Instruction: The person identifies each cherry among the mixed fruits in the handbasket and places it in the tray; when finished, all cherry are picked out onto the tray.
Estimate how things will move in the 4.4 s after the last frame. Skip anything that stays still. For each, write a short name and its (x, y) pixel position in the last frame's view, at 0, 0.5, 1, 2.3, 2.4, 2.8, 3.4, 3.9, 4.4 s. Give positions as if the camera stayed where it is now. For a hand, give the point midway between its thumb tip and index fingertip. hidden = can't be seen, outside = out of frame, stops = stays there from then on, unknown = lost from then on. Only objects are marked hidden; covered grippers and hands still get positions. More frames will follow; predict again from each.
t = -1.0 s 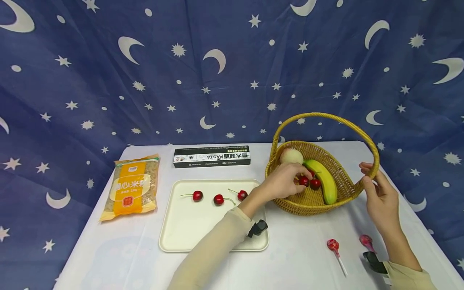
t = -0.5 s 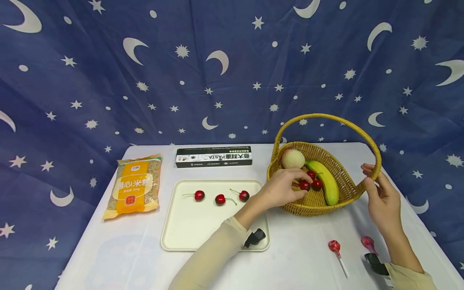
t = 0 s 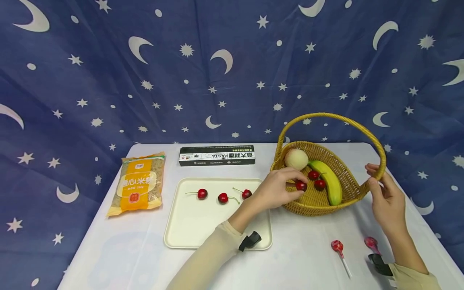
red cherry with stem: (301, 185) (290, 185) (267, 184) (209, 202) (206, 204) (202, 207) (199, 218) (203, 214) (201, 213)
left hand: (304, 188) (292, 186) (270, 186) (212, 202) (210, 204) (206, 208) (204, 219) (205, 217) (205, 214)

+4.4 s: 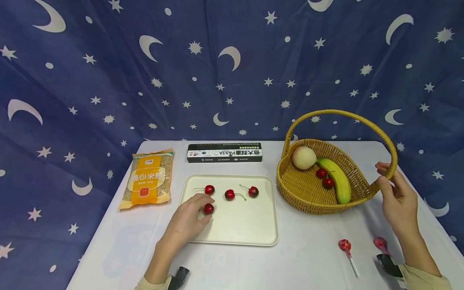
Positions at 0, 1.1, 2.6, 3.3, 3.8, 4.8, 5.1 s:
left hand: (212, 210) (239, 190) (302, 180) (320, 178) (326, 179) (333, 182) (332, 183)

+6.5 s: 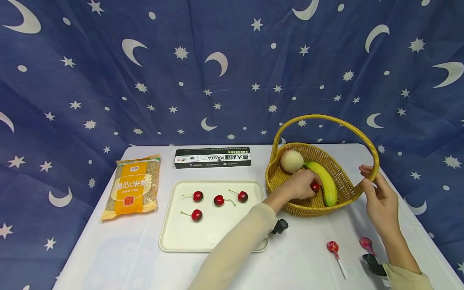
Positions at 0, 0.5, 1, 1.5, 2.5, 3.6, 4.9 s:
red cherry with stem: (315, 186) (317, 179) (316, 176) (311, 178) (284, 181) (245, 191) (221, 211)
left hand: (316, 189) (319, 180) (317, 177) (312, 179) (285, 183) (246, 194) (223, 213)

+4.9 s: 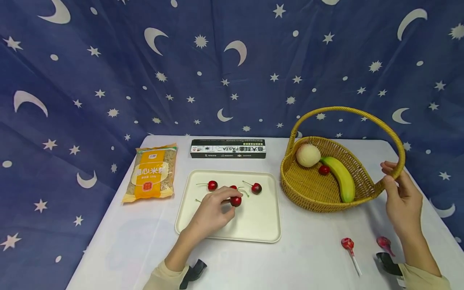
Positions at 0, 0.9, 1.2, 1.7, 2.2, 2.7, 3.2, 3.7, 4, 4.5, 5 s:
red cherry with stem: (236, 201) (234, 211) stops
left hand: (237, 203) (237, 211) (239, 206) (245, 202) (259, 193) (270, 187) (286, 178) (301, 170) (311, 166) (328, 162) (334, 162)

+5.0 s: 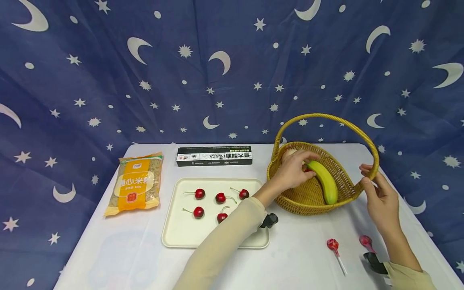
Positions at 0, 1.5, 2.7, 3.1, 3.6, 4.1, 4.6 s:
red cherry with stem: hidden hidden (316, 172) (316, 175) (312, 174) (305, 176) (295, 180)
left hand: (317, 166) (316, 179) (321, 174) (321, 177) (318, 177) (311, 177) (300, 182)

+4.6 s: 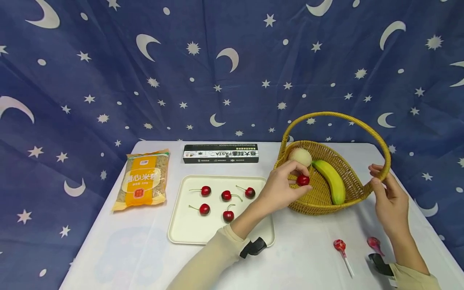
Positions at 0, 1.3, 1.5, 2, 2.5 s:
red cherry with stem: (303, 180) (257, 189) (255, 191) (253, 198) (251, 208)
left hand: (308, 182) (261, 190) (259, 193) (258, 200) (256, 210)

